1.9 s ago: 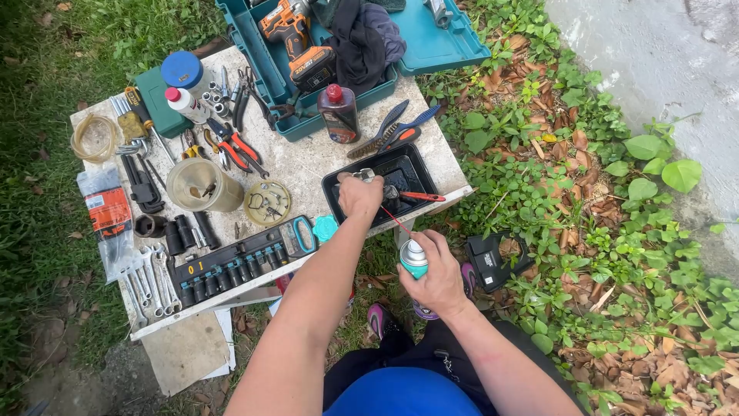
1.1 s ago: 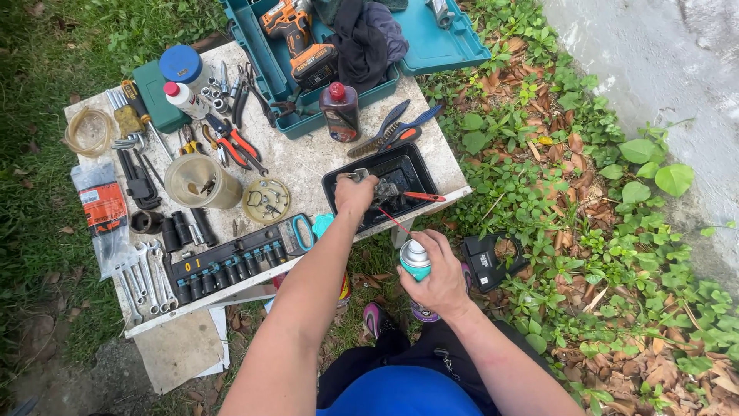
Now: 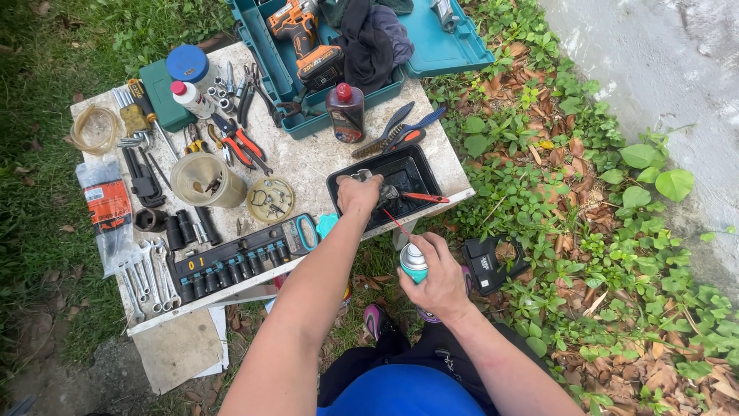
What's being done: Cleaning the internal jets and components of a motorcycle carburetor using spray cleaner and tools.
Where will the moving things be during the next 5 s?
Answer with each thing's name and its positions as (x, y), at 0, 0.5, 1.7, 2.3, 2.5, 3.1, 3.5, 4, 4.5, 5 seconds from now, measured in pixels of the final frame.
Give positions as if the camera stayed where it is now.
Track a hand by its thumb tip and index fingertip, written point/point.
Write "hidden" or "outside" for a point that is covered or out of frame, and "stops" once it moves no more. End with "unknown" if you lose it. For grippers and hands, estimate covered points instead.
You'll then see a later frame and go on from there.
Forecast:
grey metal carburetor body: (374, 185) (374, 183) (365, 185) (367, 186) (360, 186) (373, 171) (366, 158) (362, 164) (389, 160) (365, 156)
teal spray cleaner can with red straw: (417, 272) (417, 273) (451, 129) (448, 120) stops
left hand: (377, 178)/(350, 182) (376, 177)/(350, 182) (369, 186)/(346, 182) (349, 176)/(353, 188) (348, 170)/(352, 185) (344, 130)/(351, 159) (312, 127)/(348, 130) (297, 123)/(322, 143) (333, 99)/(323, 82) (300, 115)/(317, 121)
right hand: (401, 269)/(411, 239) (401, 271)/(410, 239) (443, 145)/(460, 105) (411, 168)/(403, 145) (372, 168)/(360, 144) (378, 143)/(373, 142) (378, 123)/(370, 136) (385, 162)/(371, 133) (405, 129)/(388, 141) (388, 148)/(378, 126)

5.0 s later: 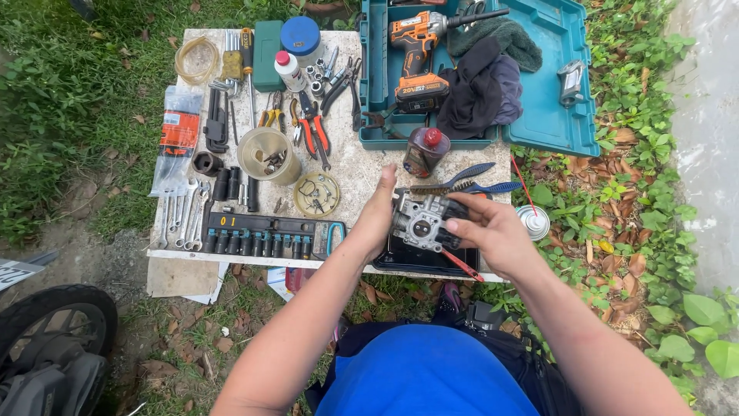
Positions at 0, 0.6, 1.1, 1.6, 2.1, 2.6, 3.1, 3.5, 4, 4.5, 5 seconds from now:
grey metal carburetor body: (425, 223) (414, 235) (433, 232) (435, 225) (419, 225) (420, 223) (429, 232) (438, 232) (440, 238) (429, 237) (428, 240)
left hand: (383, 165)/(395, 165) (386, 180)/(386, 204) (412, 188)/(413, 160) (422, 216)/(427, 165) (386, 183)/(396, 204) (395, 176)/(416, 183) (400, 192)/(419, 175) (415, 195)/(430, 180) (417, 199)/(439, 174) (380, 182)/(428, 202) (401, 189)/(432, 175)
right hand: (451, 226)/(451, 196) (431, 239)/(432, 209) (454, 225)/(446, 209) (460, 204)/(446, 212) (447, 229)/(448, 190) (451, 217)/(445, 196) (464, 233)/(461, 207) (468, 227)/(462, 205) (465, 227)/(453, 215) (459, 243)/(457, 219) (463, 238)/(461, 216)

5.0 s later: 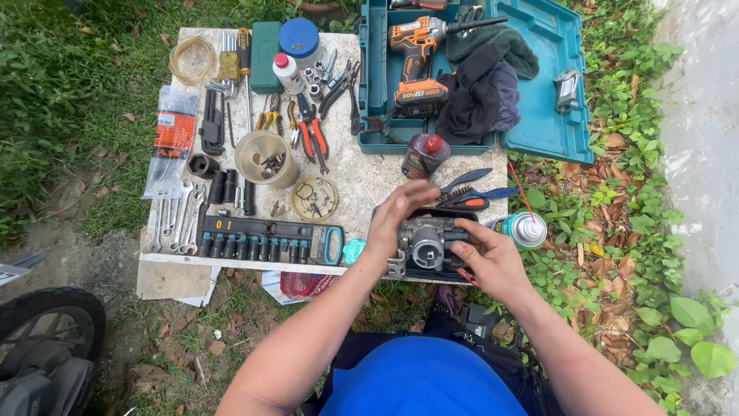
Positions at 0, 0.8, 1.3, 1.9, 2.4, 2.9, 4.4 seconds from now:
grey metal carburetor body: (425, 245) (432, 250) (429, 250) (429, 245) (429, 251) (427, 244) (442, 255)
left hand: (400, 195)/(429, 180) (407, 225)/(446, 205) (435, 259)/(441, 231) (399, 193)/(431, 200) (383, 242)/(444, 214) (426, 248)/(431, 229) (451, 270)/(445, 243)
right hand: (460, 244)/(459, 221) (455, 240)/(445, 232) (449, 243)/(438, 235) (460, 246)/(461, 225) (453, 247)/(446, 235) (450, 238)/(437, 234) (465, 248)/(449, 244)

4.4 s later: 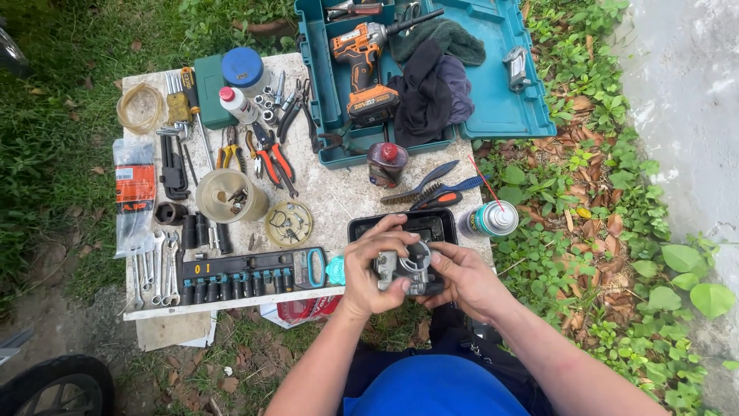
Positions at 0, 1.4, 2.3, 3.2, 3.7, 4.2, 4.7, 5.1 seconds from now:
grey metal carburetor body: (409, 268) (399, 249) (396, 247) (391, 249) (393, 251) (393, 249) (392, 257) (394, 255)
teal spray cleaner can with red straw: (490, 220) (475, 307) (470, 299) (468, 302) (468, 307) (473, 303) (495, 303) (496, 302)
left hand: (415, 286)/(406, 258) (406, 254)/(407, 241) (401, 260)/(409, 242) (402, 262)/(400, 245) (399, 262)/(408, 242) (398, 261)/(406, 242) (402, 273)/(403, 254) (406, 271)/(405, 252)
right hand: (432, 255)/(418, 252) (456, 317)/(462, 277) (455, 309)/(459, 265) (455, 312)/(455, 268) (452, 315)/(455, 268) (458, 313)/(463, 267) (478, 300)/(480, 252) (481, 298)/(486, 250)

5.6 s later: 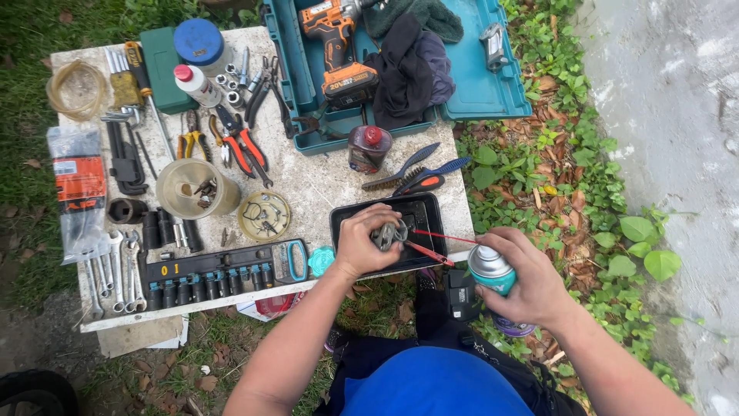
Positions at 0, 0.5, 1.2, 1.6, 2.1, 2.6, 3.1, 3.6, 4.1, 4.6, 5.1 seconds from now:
teal spray cleaner can with red straw: (499, 283) (459, 306) (450, 321) (447, 322) (454, 321) (448, 323) (449, 318) (446, 324) (443, 327) (452, 316) (493, 242)
left hand: (400, 246)/(396, 230) (357, 213)/(364, 224) (366, 210)/(376, 223) (364, 212)/(373, 225) (365, 213)/(378, 223) (363, 211)/(371, 223) (369, 207)/(369, 220) (365, 211)/(369, 221) (362, 212)/(368, 221) (361, 210)/(367, 220) (375, 211)/(373, 202)
right hand: (477, 286)/(482, 240) (441, 313)/(446, 277) (432, 318)/(436, 285) (429, 320)/(434, 286) (436, 316)/(443, 283) (432, 324)/(434, 288) (433, 316)/(436, 285) (428, 323)/(432, 289) (426, 327)/(429, 292) (435, 319)/(441, 282) (480, 236)/(523, 198)

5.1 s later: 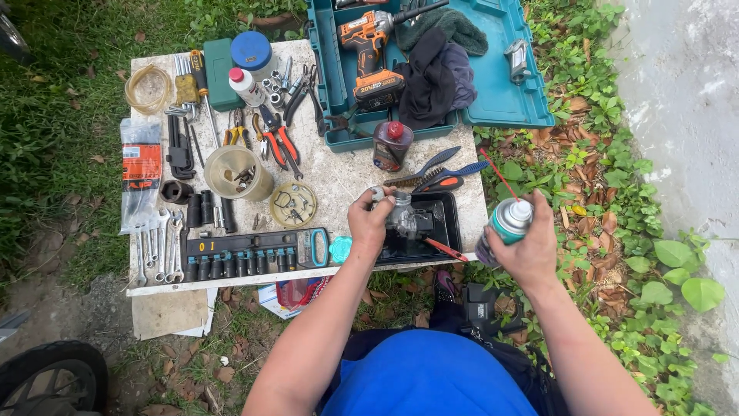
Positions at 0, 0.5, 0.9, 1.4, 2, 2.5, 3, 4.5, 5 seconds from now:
grey metal carburetor body: (398, 215) (396, 223) (396, 225) (393, 229) (392, 221) (406, 224) (412, 220) (417, 220) (416, 214)
teal spray cleaner can with red straw: (503, 229) (484, 216) (485, 216) (490, 207) stops
left hand: (394, 200)/(393, 193) (390, 212)/(388, 203) (392, 209)/(387, 203) (381, 213)/(382, 216) (362, 188)/(372, 205) (372, 186)/(376, 185) (364, 178)/(383, 182) (380, 193)/(381, 175) (405, 228)/(397, 194)
right hand: (493, 227)/(535, 189) (469, 224)/(509, 192) (472, 225)/(510, 194) (414, 242)/(413, 214) (416, 231)/(415, 217) (432, 200)/(430, 213) (437, 193)/(438, 208) (442, 190)/(436, 204) (437, 184)/(432, 201)

